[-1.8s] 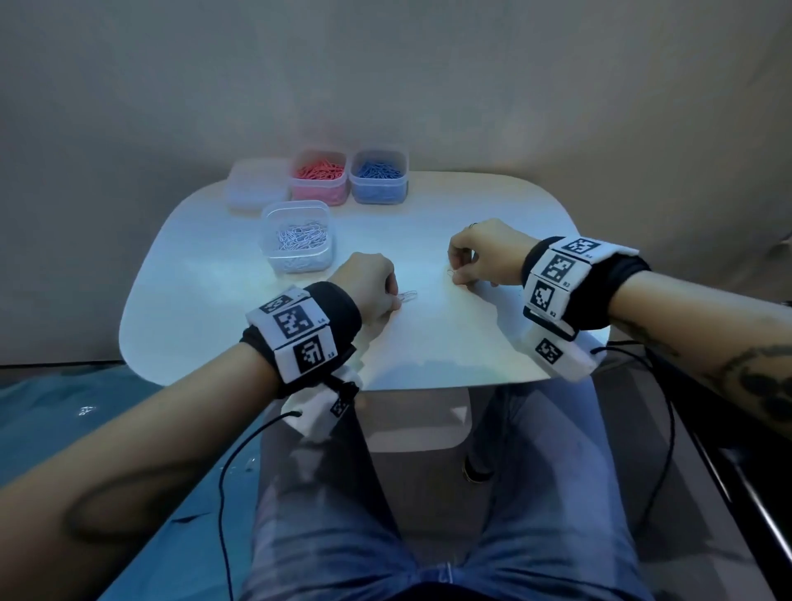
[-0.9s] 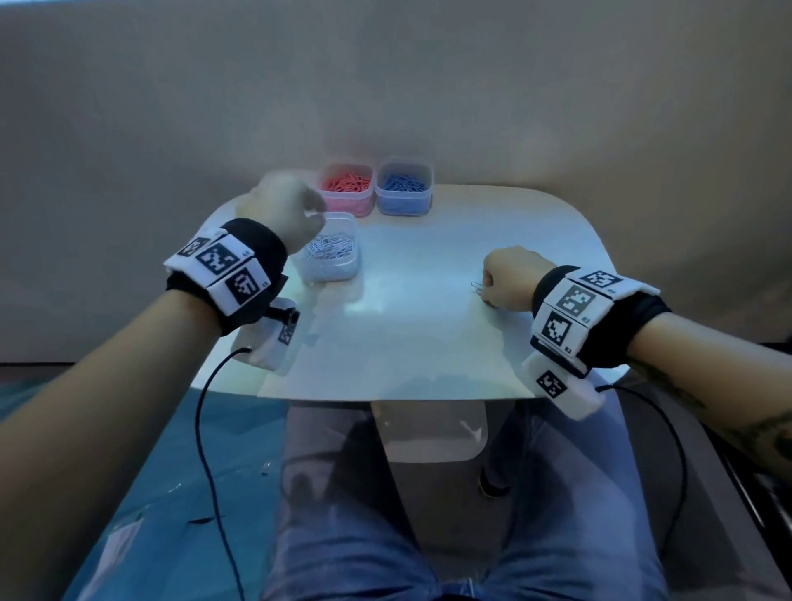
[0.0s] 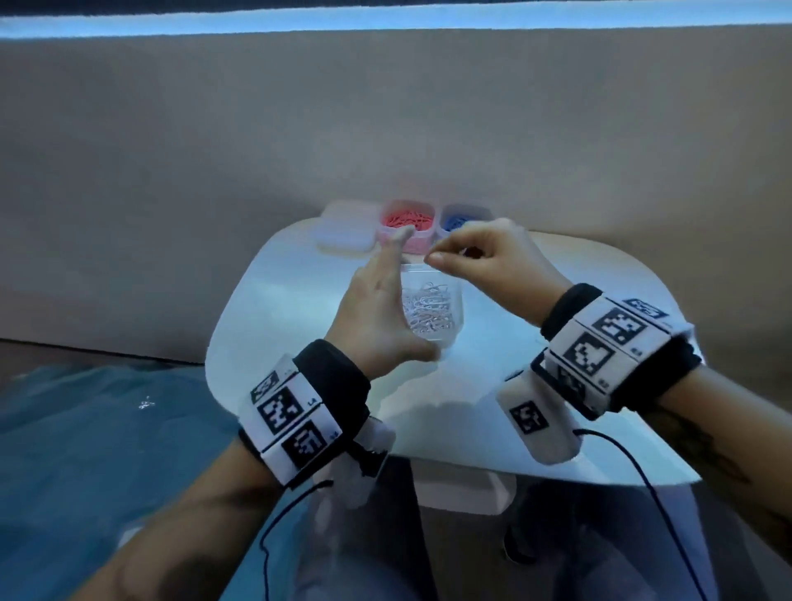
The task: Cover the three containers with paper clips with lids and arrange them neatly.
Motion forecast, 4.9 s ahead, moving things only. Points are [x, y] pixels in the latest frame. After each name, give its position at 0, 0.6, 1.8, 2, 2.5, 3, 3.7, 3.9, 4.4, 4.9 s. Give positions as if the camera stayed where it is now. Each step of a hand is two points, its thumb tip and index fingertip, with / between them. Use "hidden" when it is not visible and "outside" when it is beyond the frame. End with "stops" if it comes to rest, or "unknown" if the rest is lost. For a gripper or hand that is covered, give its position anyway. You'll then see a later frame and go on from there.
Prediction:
clear container of white paper clips: [429, 306] [313, 305] [586, 412] [575, 424] [544, 387] [551, 294] [557, 241] stops
translucent plastic lid: [348, 224] [336, 221] [581, 380] [571, 394] [535, 359] [548, 270] [550, 227] stops
translucent plastic lid: hidden hidden [348, 227] [348, 227] [348, 227] [348, 227] [348, 227] [347, 226] [412, 202] [555, 215]
left hand: [440, 353]/[415, 230] [335, 349]/[304, 241] [601, 463]/[560, 309] [550, 331]/[549, 343] [506, 315]/[513, 319] [499, 242]/[489, 260] [349, 232]/[323, 244] [319, 232]/[299, 233] [354, 176]/[361, 169] [483, 193]/[484, 184]
right hand: [427, 257]/[425, 258] [348, 242]/[354, 218] [569, 351]/[547, 352] [554, 363]/[541, 360] [543, 317]/[509, 354] [553, 238]/[551, 271] [570, 186]/[601, 185] [551, 176]/[572, 172] [458, 238]/[474, 219] [567, 199]/[504, 224]

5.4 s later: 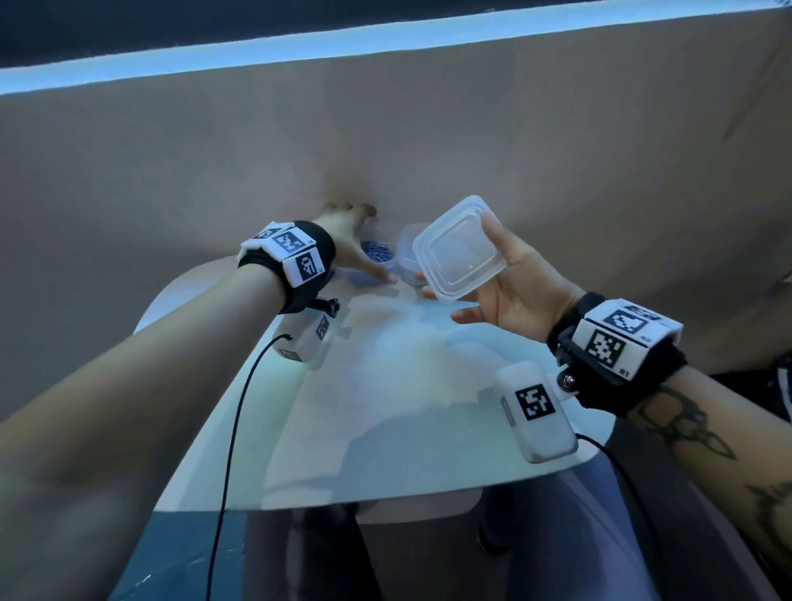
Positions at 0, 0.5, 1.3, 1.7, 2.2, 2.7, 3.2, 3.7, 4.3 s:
clear container of blue paper clips: [376, 254] [375, 249] [387, 278] [387, 286] [380, 325] [376, 321] [345, 259] [371, 262] [344, 262]
translucent plastic lid: [460, 248] [458, 206] [385, 268] [385, 268] [378, 310] [374, 306] [345, 244] [370, 247] [344, 248]
translucent plastic lid: hidden hidden hidden hidden [224, 291] [224, 291] hidden hidden [243, 277]
left hand: [393, 277]/[369, 212] [372, 286]/[375, 187] [405, 323]/[353, 130] [411, 324]/[368, 170] [373, 253]/[395, 269] [369, 255]/[392, 270] [337, 200]/[328, 223] [357, 211]/[339, 217] [254, 302]/[216, 264]
right hand: [479, 214]/[420, 248] [463, 186]/[439, 197] [368, 318]/[341, 238] [367, 281]/[378, 267] [355, 327]/[369, 283] [385, 268]/[375, 273] [392, 262]/[400, 239] [402, 279]/[401, 245] [349, 272]/[350, 241]

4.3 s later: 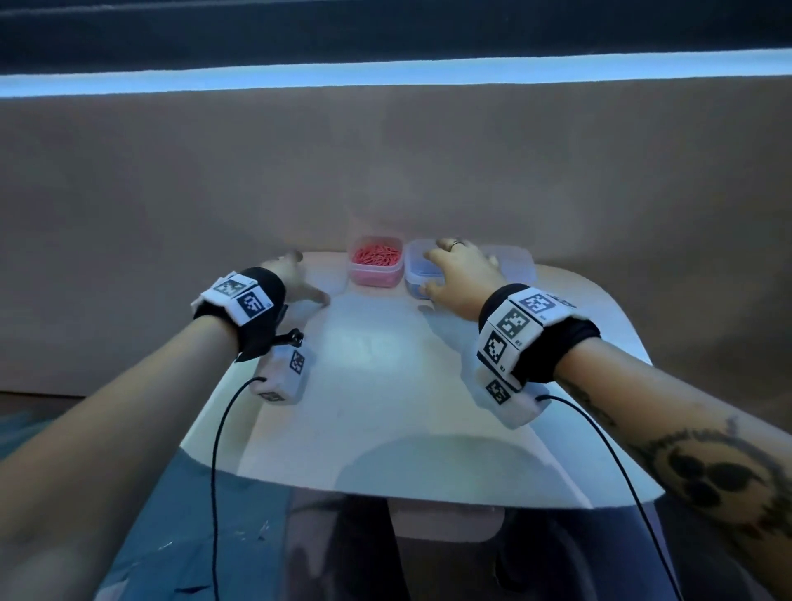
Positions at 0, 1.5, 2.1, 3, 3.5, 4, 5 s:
clear container of red paper clips: [376, 261] [358, 318] [364, 311] [372, 310] [386, 312] [390, 282] [401, 256]
translucent plastic lid: [317, 273] [365, 294] [370, 291] [377, 295] [389, 291] [387, 271] [394, 247]
left hand: [324, 298]/[293, 258] [337, 280]/[335, 299] [360, 269]/[355, 279] [372, 273]/[370, 275] [402, 299]/[383, 264] [405, 299]/[400, 258] [431, 272]/[404, 233]
right hand: [423, 281]/[425, 252] [374, 337]/[364, 275] [386, 335]/[372, 265] [390, 345]/[383, 287] [408, 310]/[410, 245] [479, 292]/[491, 255] [472, 292]/[494, 240]

